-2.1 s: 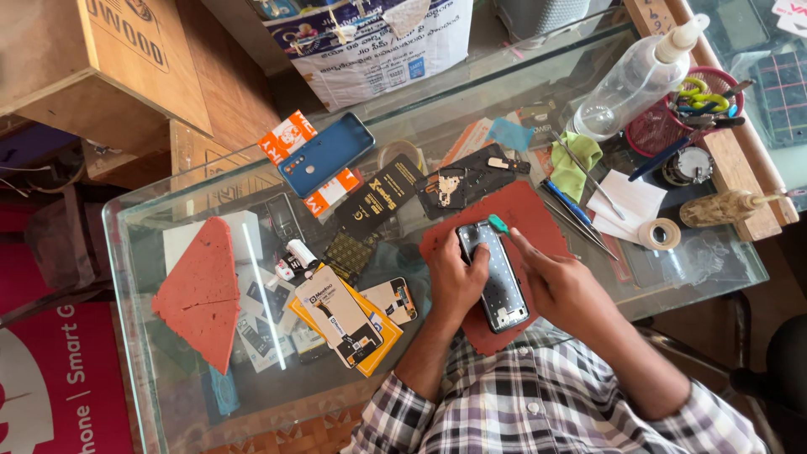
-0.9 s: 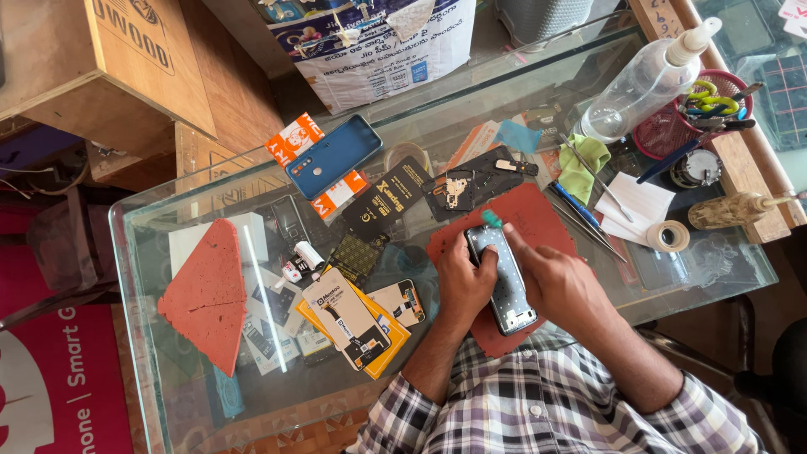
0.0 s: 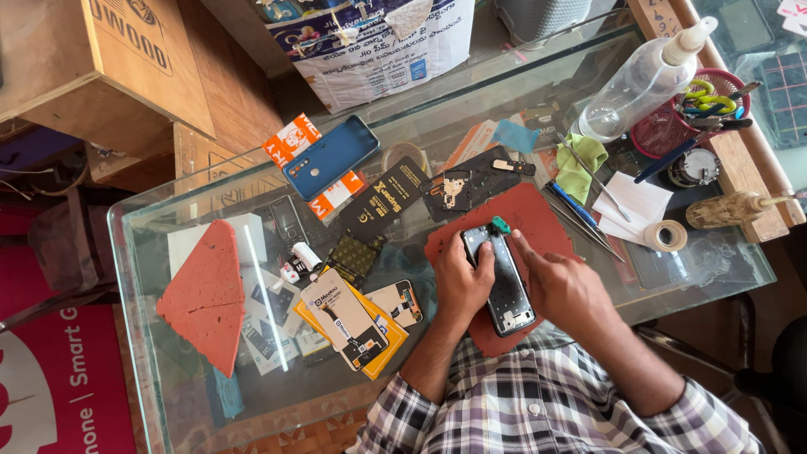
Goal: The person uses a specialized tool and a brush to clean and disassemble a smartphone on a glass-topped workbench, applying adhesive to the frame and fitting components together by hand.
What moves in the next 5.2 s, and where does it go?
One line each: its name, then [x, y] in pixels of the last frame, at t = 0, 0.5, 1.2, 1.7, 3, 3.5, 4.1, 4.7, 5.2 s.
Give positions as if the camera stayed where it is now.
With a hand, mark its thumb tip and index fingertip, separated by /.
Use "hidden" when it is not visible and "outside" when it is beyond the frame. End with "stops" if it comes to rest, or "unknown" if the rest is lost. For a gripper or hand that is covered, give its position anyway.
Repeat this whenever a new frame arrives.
black smartphone frame: [498, 279] [496, 279] [496, 278] [497, 280] [493, 278] [492, 277] [492, 275] [483, 259] [466, 233]
green toothbrush: [537, 261] [567, 318] [577, 287] [529, 260] [524, 259] [519, 259] [565, 312] [562, 330] [580, 292]
left hand: [488, 244]/[479, 238] [485, 243]/[477, 240] [486, 243]/[477, 240] [484, 244]/[473, 236] [483, 240]/[473, 233] [481, 241]/[472, 234] [480, 241]/[472, 239] [464, 235]/[457, 224] [439, 242]/[426, 233]
right hand: [530, 271]/[510, 234] [577, 337]/[539, 287] [585, 315]/[566, 259] [522, 275]/[504, 231] [520, 270]/[498, 224] [522, 272]/[502, 226] [576, 334]/[541, 281] [564, 360]/[542, 336] [573, 317]/[559, 261]

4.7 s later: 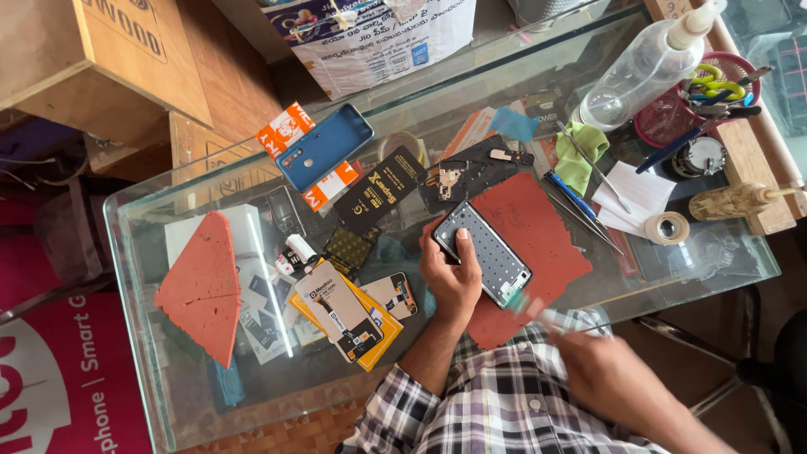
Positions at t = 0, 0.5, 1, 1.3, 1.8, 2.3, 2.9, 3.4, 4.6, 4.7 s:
black smartphone frame: [482, 255] [466, 226] [504, 274] [507, 274] [484, 253] [478, 246] stops
green toothbrush: [561, 327] [580, 290] [553, 266] [558, 270] [586, 312] [555, 335] [551, 308] [573, 343] [544, 280] [566, 325]
left hand: [462, 230]/[456, 218] [438, 236]/[425, 227] [516, 295]/[492, 280] [518, 291]/[496, 280] [500, 271]/[477, 261] [496, 267]/[471, 249] [497, 266]/[477, 263] [496, 263]/[475, 263] [497, 260]/[474, 249] [496, 259]/[474, 249]
right hand: [562, 356]/[541, 332] [572, 314]/[559, 258] [547, 283]/[536, 236] [553, 286]/[542, 236] [578, 336]/[563, 281] [558, 359]/[528, 298] [555, 328]/[530, 272] [582, 360]/[547, 313] [550, 302]/[519, 249] [581, 349]/[542, 297]

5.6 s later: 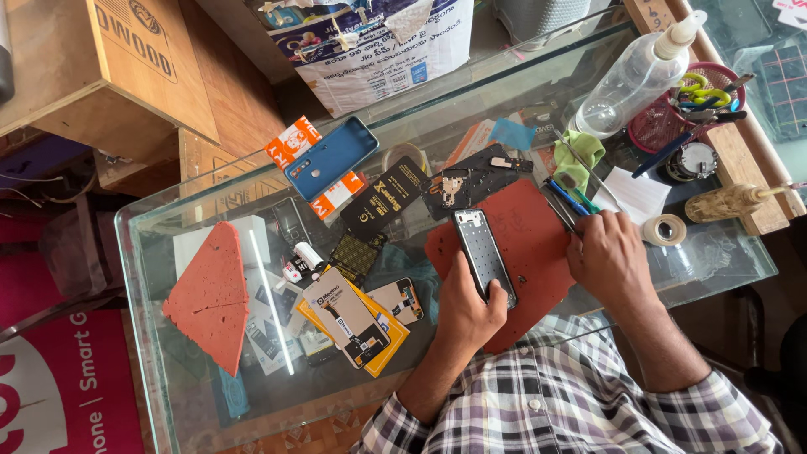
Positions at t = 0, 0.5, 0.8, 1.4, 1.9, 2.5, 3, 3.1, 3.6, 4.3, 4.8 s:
black smartphone frame: [484, 259] [485, 257] [486, 258] [487, 257] [487, 255] [488, 254] [489, 255] [489, 255] [489, 268] [473, 263] [457, 270]
metal tweezers: [579, 231] [560, 228] [532, 234] [532, 226] [533, 225] [538, 242] [556, 304] [556, 316] [565, 344] [555, 286] [556, 279]
left hand: [495, 282]/[469, 248] [496, 279]/[479, 241] [495, 282]/[475, 235] [497, 281]/[475, 231] [497, 280]/[476, 232] [501, 278]/[480, 232] [498, 277]/[482, 247] [498, 277]/[481, 245] [502, 301]/[476, 262] [493, 286]/[476, 259] [481, 271]/[478, 267]
right hand: [578, 239]/[583, 224] [550, 235]/[548, 222] [532, 239]/[513, 213] [534, 241]/[509, 217] [534, 240]/[509, 214] [535, 255]/[510, 230] [563, 326]/[530, 290] [566, 337]/[536, 303] [554, 359]/[528, 338] [558, 298]/[537, 269] [533, 264]/[534, 248]

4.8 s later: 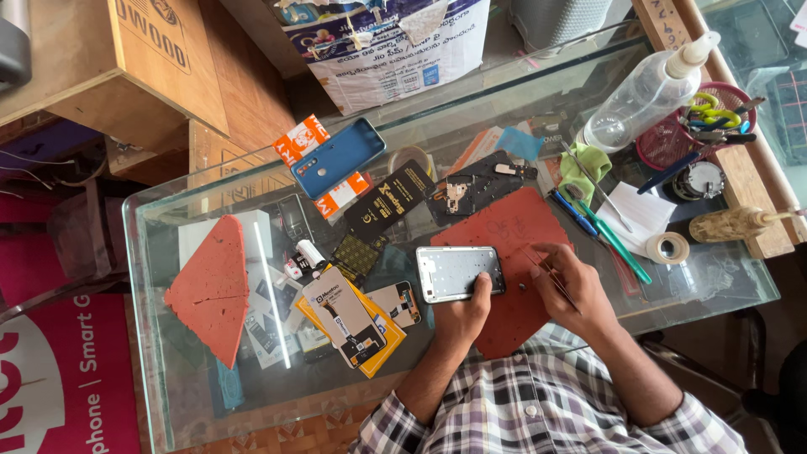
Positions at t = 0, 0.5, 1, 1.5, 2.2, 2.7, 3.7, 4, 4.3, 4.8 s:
metal tweezers: [559, 286] [532, 284] [532, 284] [532, 286] [533, 287] [530, 291] [523, 291] [515, 290] [502, 286] [492, 285]
right hand: [537, 271]/[538, 255] [514, 275]/[516, 266] [515, 274]/[519, 271] [515, 276]/[518, 271] [513, 273]/[519, 268] [510, 276]/[516, 272] [500, 275]/[506, 267] [491, 280]/[495, 267] [469, 279]/[469, 261] [461, 278]/[460, 261]

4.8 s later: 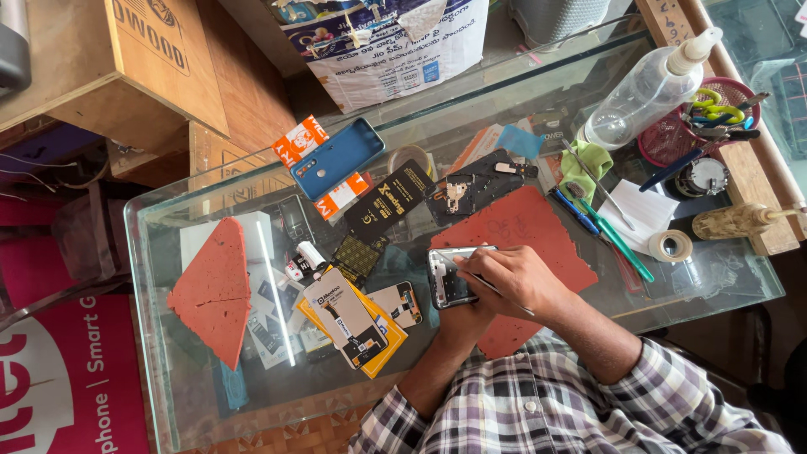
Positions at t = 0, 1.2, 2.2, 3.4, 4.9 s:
black smartphone frame: [465, 276] [472, 277] [467, 272] [465, 266] [475, 257]
green toothbrush: [615, 240] [614, 241] [553, 307] [554, 294] [531, 269]
metal tweezers: [494, 288] [547, 256] stops
left hand: [497, 284]/[487, 264] [492, 275]/[491, 269] [485, 271]/[474, 249] [482, 266]/[473, 245] [484, 261]/[452, 237]
right hand: [463, 279]/[462, 263] [584, 259]/[581, 227] [557, 325]/[531, 272] [554, 316]/[531, 264] [535, 288]/[504, 242]

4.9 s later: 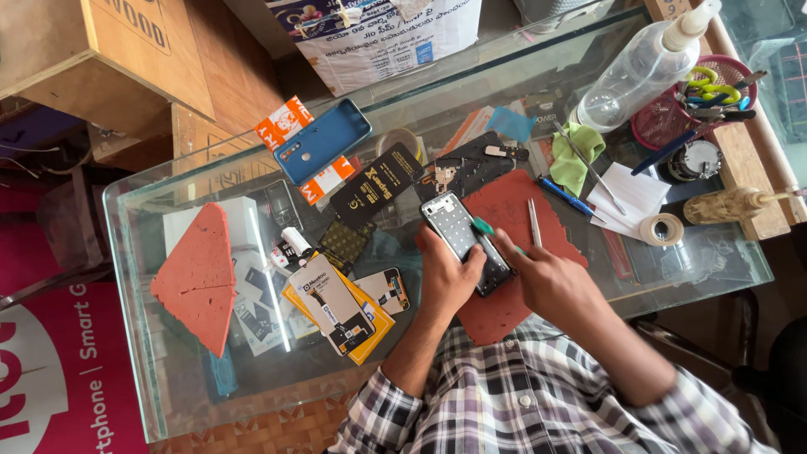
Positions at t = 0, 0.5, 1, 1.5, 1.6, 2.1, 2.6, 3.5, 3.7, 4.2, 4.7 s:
black smartphone frame: [468, 243] [468, 243] [468, 246] [471, 249] [470, 248] [451, 240] [460, 253] [517, 278] [482, 299] [484, 292] [496, 290]
green toothbrush: [523, 256] [520, 256] [476, 239] [575, 317] [576, 296] [563, 286] [552, 308] [581, 212] [510, 236] [627, 194] [615, 213]
left hand: [476, 248]/[445, 223] [479, 248]/[450, 225] [480, 249]/[449, 221] [479, 251]/[452, 228] [478, 252]/[451, 227] [465, 252]/[457, 236] [475, 263]/[473, 258] [451, 317]/[470, 239] [493, 283]/[488, 248] [501, 265]/[484, 242] [521, 279]/[476, 232]
right hand: [527, 275]/[497, 228] [526, 276]/[499, 226] [484, 248]/[459, 208] [582, 331]/[546, 288] [579, 329]/[555, 285] [559, 309]/[544, 258] [549, 327]/[521, 290] [568, 249]/[561, 252] [511, 266]/[511, 264] [625, 209]/[635, 182] [537, 242]/[549, 236]

